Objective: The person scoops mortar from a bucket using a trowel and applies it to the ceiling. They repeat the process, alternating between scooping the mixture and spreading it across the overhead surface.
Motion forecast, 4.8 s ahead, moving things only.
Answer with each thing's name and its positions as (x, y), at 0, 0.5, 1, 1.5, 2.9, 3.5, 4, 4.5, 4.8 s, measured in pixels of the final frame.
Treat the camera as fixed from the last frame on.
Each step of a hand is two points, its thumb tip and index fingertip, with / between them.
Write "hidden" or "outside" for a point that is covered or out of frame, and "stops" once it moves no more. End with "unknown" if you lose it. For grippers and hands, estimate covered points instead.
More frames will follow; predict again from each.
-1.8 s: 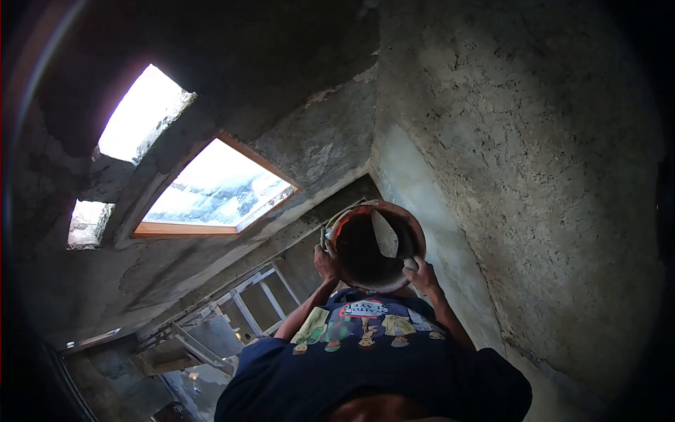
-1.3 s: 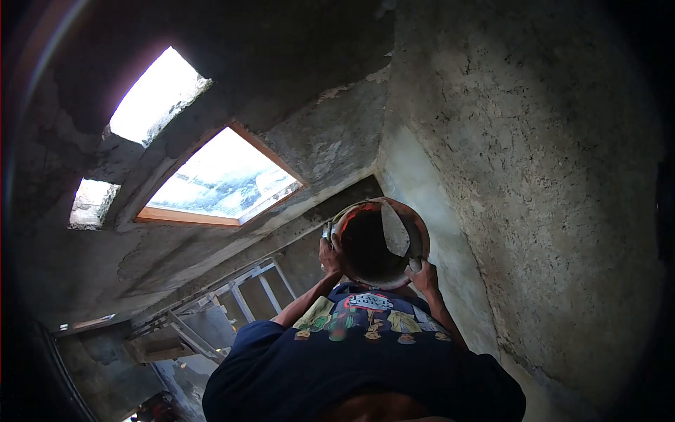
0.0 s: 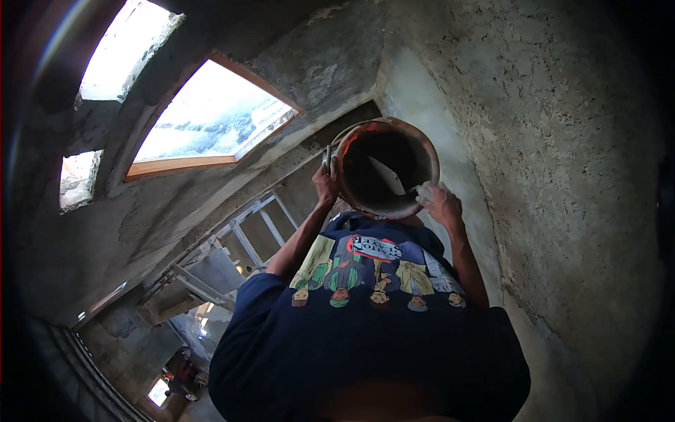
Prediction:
orange mortar bucket: (385, 169) (394, 169) (398, 168) (388, 167) (381, 169) (375, 168) (365, 173) (373, 164) (374, 162)
pointed metal trowel: (392, 180) (395, 188) (404, 195) (406, 195) (374, 68) outside outside outside outside
left hand: (334, 159)/(333, 164) (346, 160)/(344, 164) (351, 156)/(348, 163) (337, 159)/(336, 167) (333, 159)/(325, 153) (334, 161)/(326, 155) (336, 157)/(328, 154) (336, 155)/(327, 153) (336, 153)/(325, 149)
right hand: (420, 199)/(427, 184) (403, 198)/(407, 185) (425, 216)/(427, 202) (420, 215)/(431, 210) (379, 109)/(378, 108) outside (276, 10)/outside outside outside

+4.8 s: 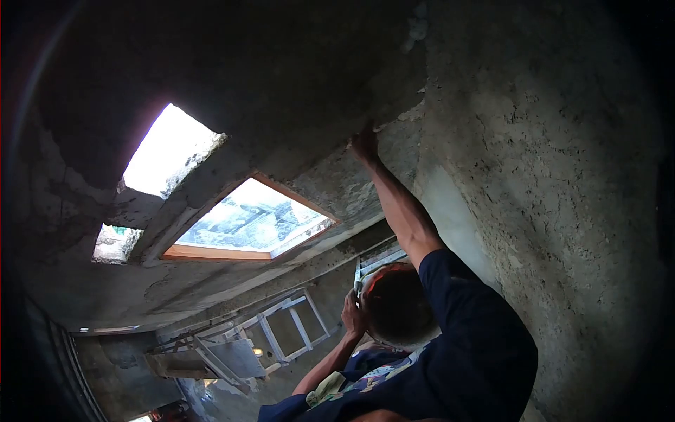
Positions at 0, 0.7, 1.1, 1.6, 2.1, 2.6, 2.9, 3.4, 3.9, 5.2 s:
orange mortar bucket: (399, 306) (396, 311) (397, 308) (399, 307) (402, 308) (400, 305) (408, 307) (410, 308) (420, 311) (414, 306)
pointed metal trowel: (371, 116) (329, 135) (354, 99) (360, 98) (388, 114) (392, 116) (408, 146) (438, 300) (432, 325) (429, 327)
left hand: (365, 296)/(355, 290) (366, 299)/(356, 294) (365, 300)/(356, 295) (365, 299)/(356, 294) (366, 300)/(357, 295) (365, 298)/(356, 294) (365, 298)/(355, 292) (365, 298)/(361, 301) (383, 292)/(376, 300) (370, 293)/(365, 299)
right hand: (353, 130)/(368, 115) (320, 158)/(334, 136) (340, 114)/(356, 98) (346, 116)/(360, 99) (367, 132)/(382, 115) (378, 137)/(392, 121) (411, 190)/(421, 173) (455, 331)/(465, 318) (442, 333)/(448, 319) (448, 347)/(447, 348)

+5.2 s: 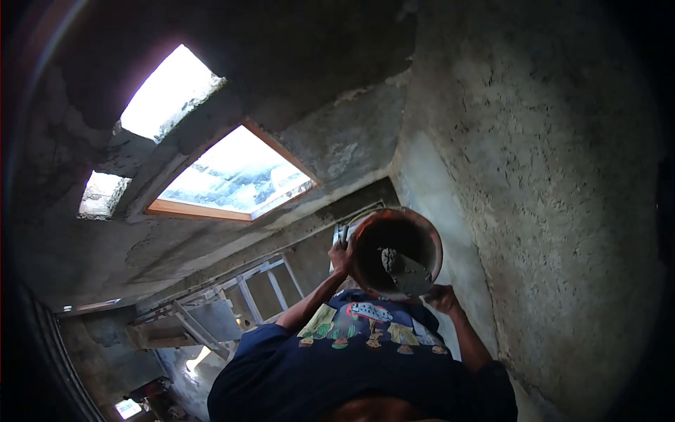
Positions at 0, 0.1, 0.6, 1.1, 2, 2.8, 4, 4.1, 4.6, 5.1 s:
orange mortar bucket: (394, 251) (393, 252) (392, 252) (383, 252) (375, 251) stops
pointed metal trowel: (409, 275) (411, 275) (401, 253) (346, 86) (315, 100) (345, 87) (360, 80) (361, 82) (350, 72) (347, 60)
right hand: (428, 297)/(427, 297) (424, 298)/(427, 296) (413, 279)/(419, 272) (340, 122)/(346, 116) (307, 120)/(318, 115) (336, 106)/(352, 95) (348, 92)/(363, 85) (349, 94)/(364, 88) (336, 79)/(349, 72) (335, 71)/(353, 61)

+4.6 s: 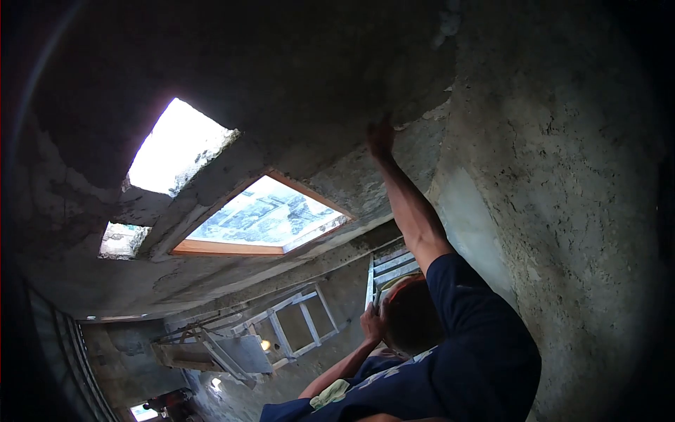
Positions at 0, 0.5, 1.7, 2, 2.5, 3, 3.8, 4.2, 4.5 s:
orange mortar bucket: (412, 314) (414, 315) (428, 318) (429, 317) (433, 322) (442, 326) (430, 319) (425, 319) (417, 323)
pointed metal trowel: (384, 112) (379, 98) (496, 288) (436, 326) (448, 327) (446, 342) (432, 331) (396, 180) (362, 122)
left hand: (386, 301)/(377, 309) (386, 302)/(378, 310) (386, 301)/(379, 307) (386, 301)/(379, 307) (393, 303)/(385, 309) (407, 306)/(399, 307) (384, 301)/(380, 303) stops
right hand: (369, 122)/(382, 111) (366, 113)/(387, 100) (481, 330)/(483, 331) (452, 351)/(459, 346) (458, 344)/(467, 332) (445, 349)/(448, 337) (445, 356)/(455, 347) (397, 233)/(401, 226) (354, 157)/(366, 145)

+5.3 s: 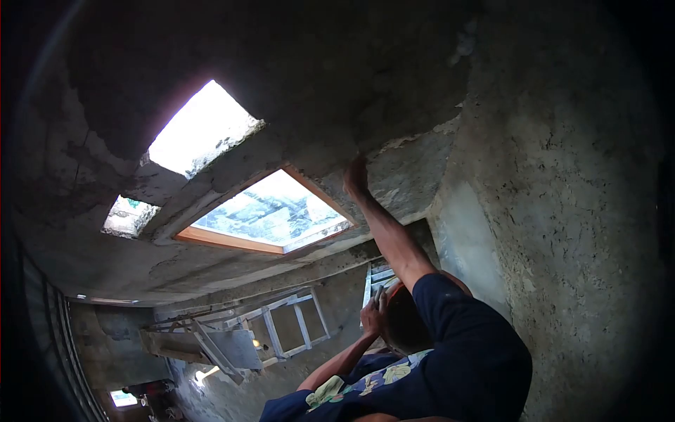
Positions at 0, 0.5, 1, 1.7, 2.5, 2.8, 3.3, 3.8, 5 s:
orange mortar bucket: (408, 316) (411, 311) (411, 311) (412, 310) (413, 311) (413, 311) (427, 315) (427, 319) (430, 319)
pointed metal trowel: (359, 148) (395, 121) (389, 120) (387, 107) (396, 105) (418, 138) (452, 167) (442, 323) (452, 329)
right hand: (350, 156)/(362, 148) (380, 132)/(394, 121) (378, 128)/(389, 117) (380, 118)/(391, 106) (385, 112)/(396, 102) (405, 157)/(415, 152) (446, 224)/(462, 210) (459, 357)/(463, 343) (466, 346)/(474, 329)

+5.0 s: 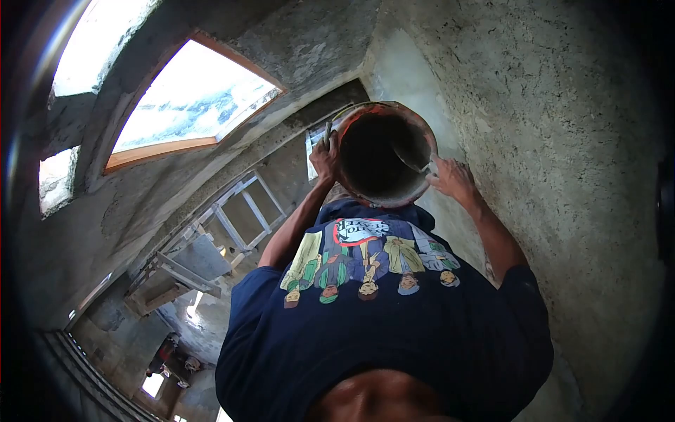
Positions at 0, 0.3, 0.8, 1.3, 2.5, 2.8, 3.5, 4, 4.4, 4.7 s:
orange mortar bucket: (384, 154) (393, 154) (401, 154) (394, 154) (364, 158) (358, 158) (358, 155) (361, 145) stops
pointed metal trowel: (411, 161) (420, 176) (418, 178) (403, 182) outside outside outside outside outside outside
left hand: (334, 133)/(330, 143) (350, 127)/(342, 138) (365, 124)/(357, 134) (349, 129)/(343, 141) (330, 134)/(325, 144) stops
right hand: (432, 180)/(435, 161) (442, 181)/(439, 164) (428, 186)/(426, 175) (428, 202)/(431, 191) outside outside outside outside outside outside

